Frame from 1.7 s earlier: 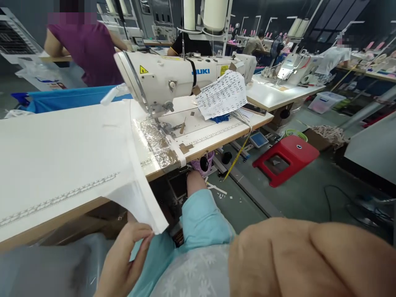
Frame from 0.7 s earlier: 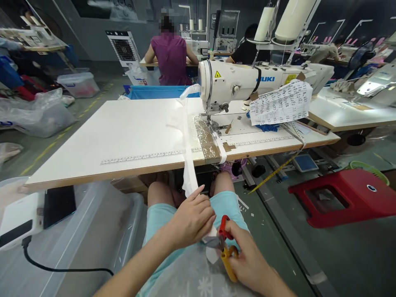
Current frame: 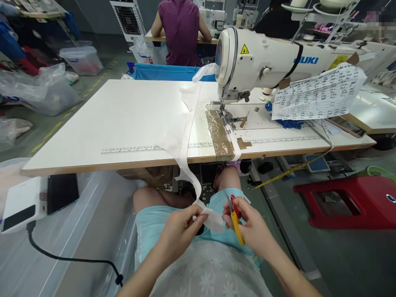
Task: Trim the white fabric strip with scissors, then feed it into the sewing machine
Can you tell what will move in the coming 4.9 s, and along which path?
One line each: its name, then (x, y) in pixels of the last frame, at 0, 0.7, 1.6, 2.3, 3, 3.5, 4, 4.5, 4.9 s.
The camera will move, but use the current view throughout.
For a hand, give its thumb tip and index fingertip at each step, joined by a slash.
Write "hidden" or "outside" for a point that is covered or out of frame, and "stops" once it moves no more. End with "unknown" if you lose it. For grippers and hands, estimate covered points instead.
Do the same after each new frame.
scissors with red and yellow handles: (235, 218) (233, 233) (228, 235) (231, 226) (217, 213) (259, 214) (239, 211) (221, 209) (213, 204)
long white fabric strip: (184, 153) (186, 156) (185, 155) (187, 154) (189, 150) (179, 148) (174, 160) (188, 152) (187, 152)
left hand: (207, 214)/(203, 225) (203, 213)/(203, 221) (198, 219)/(199, 227) (204, 213)/(202, 220) (209, 210)/(210, 207) (193, 122)/(191, 120) (173, 162)/(170, 172) (185, 192)/(188, 201) (184, 191)/(187, 202)
right hand: (225, 218)/(228, 216) (221, 240)/(238, 236) (217, 244)/(236, 237) (214, 227)/(227, 225) (212, 215)/(220, 213) (243, 208)/(246, 213) unknown

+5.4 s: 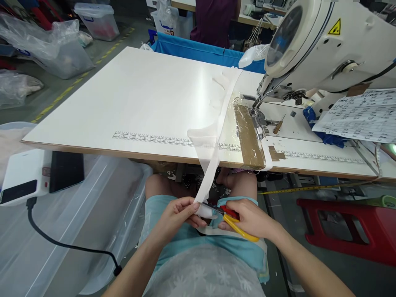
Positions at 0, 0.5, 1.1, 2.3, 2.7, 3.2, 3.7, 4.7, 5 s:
scissors with red and yellow handles: (230, 219) (227, 217) (248, 232) (251, 236) (244, 231) (241, 229) (235, 222) (255, 243) (262, 250)
long white fabric strip: (210, 153) (210, 152) (215, 145) (179, 158) (180, 156) (179, 157) (179, 157) (191, 174) (204, 162)
left hand: (203, 202)/(203, 211) (206, 202)/(204, 213) (210, 177)/(209, 177) (231, 213)/(225, 220) (225, 211)/(218, 221) (223, 213)/(216, 223) (229, 210)/(223, 217) (190, 196)/(188, 202) (208, 212)/(206, 218)
right hand: (217, 226)/(235, 219) (214, 221)/(234, 217) (231, 227)/(248, 231) (239, 242)/(253, 238) (233, 235)/(252, 232) (229, 233)/(248, 231) (227, 222)/(238, 225) unknown

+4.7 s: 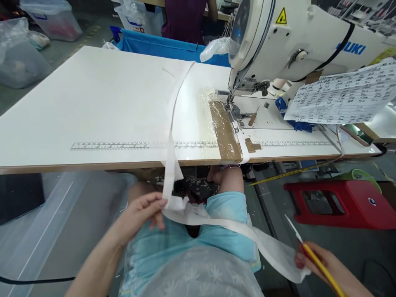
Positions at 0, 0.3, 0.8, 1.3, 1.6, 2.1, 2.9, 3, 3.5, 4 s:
scissors with red and yellow handles: (241, 236) (247, 241) (216, 221) (212, 219) (208, 217) (208, 216) (244, 219) (239, 224) (226, 225) (222, 223)
long white fabric strip: (170, 177) (183, 163) (181, 156) (180, 154) (180, 154) (179, 138) (157, 153) (161, 157) (162, 155) (163, 153)
left hand: (169, 201)/(169, 207) (190, 214)/(190, 220) (185, 214)/(188, 222) (182, 213)/(185, 221) (178, 212)/(182, 221) (177, 210)/(178, 215) (168, 220)/(173, 216) (183, 220)/(189, 214) (201, 212)/(200, 218) (196, 208)/(194, 219)

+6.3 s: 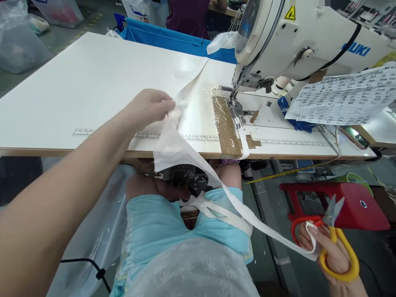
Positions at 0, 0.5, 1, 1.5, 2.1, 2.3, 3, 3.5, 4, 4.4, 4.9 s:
scissors with red and yellow handles: (328, 235) (266, 225) (215, 216) (210, 214) (207, 214) (213, 217) (228, 217) (233, 221) (228, 219) (222, 218) (218, 217)
long white fabric strip: (178, 147) (180, 145) (180, 144) (178, 144) (177, 126) (177, 126) (177, 126) (154, 140) (160, 151) (158, 149) (159, 145)
left hand: (172, 101)/(170, 114) (189, 205)/(190, 205) (183, 207)/(185, 214) (179, 206)/(182, 215) (179, 205)/(182, 214) (169, 192)/(167, 182) (173, 176)/(168, 165) (144, 205)/(139, 202) (194, 207)/(192, 217) (195, 202)/(193, 211) (192, 202)/(189, 212)
right hand: (304, 222)/(314, 242) (253, 222)/(261, 223) (204, 225)/(220, 217) (199, 224)/(216, 214) (196, 220)/(216, 212) (202, 223)/(220, 215) (215, 220)/(227, 221) (221, 223)/(230, 225) (217, 225)/(228, 226) (210, 227)/(224, 223) (206, 227)/(224, 218)

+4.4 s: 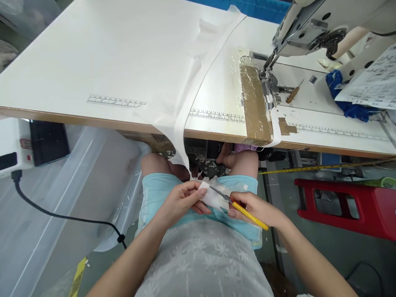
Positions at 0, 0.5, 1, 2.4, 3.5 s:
scissors with red and yellow handles: (238, 206) (233, 204) (228, 204) hidden (225, 200)
long white fabric strip: (181, 116) (181, 113) (183, 111) (194, 128) (199, 120)
left hand: (211, 187)/(207, 195) (207, 186)/(203, 195) (208, 189)/(201, 199) (199, 79)/(194, 90) (197, 189)/(197, 197)
right hand: (225, 213)/(238, 211) (219, 212)/(239, 207) (215, 209)/(234, 205) unknown

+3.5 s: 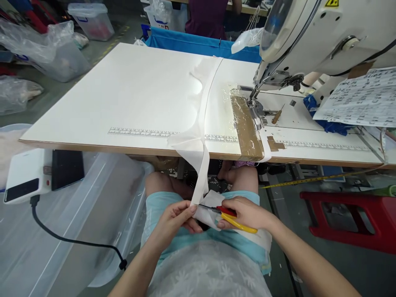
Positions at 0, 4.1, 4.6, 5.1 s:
scissors with red and yellow handles: (227, 216) (288, 287) (258, 243) (241, 222)
long white fabric strip: (199, 148) (197, 172) (179, 146) (173, 144)
left hand: (200, 205)/(200, 214) (250, 270)/(237, 250) (234, 225)/(226, 224) (218, 203)/(214, 211)
right hand: (217, 225)/(234, 215) (269, 274)/(267, 279) (245, 252)/(253, 248) (229, 229)/(245, 226)

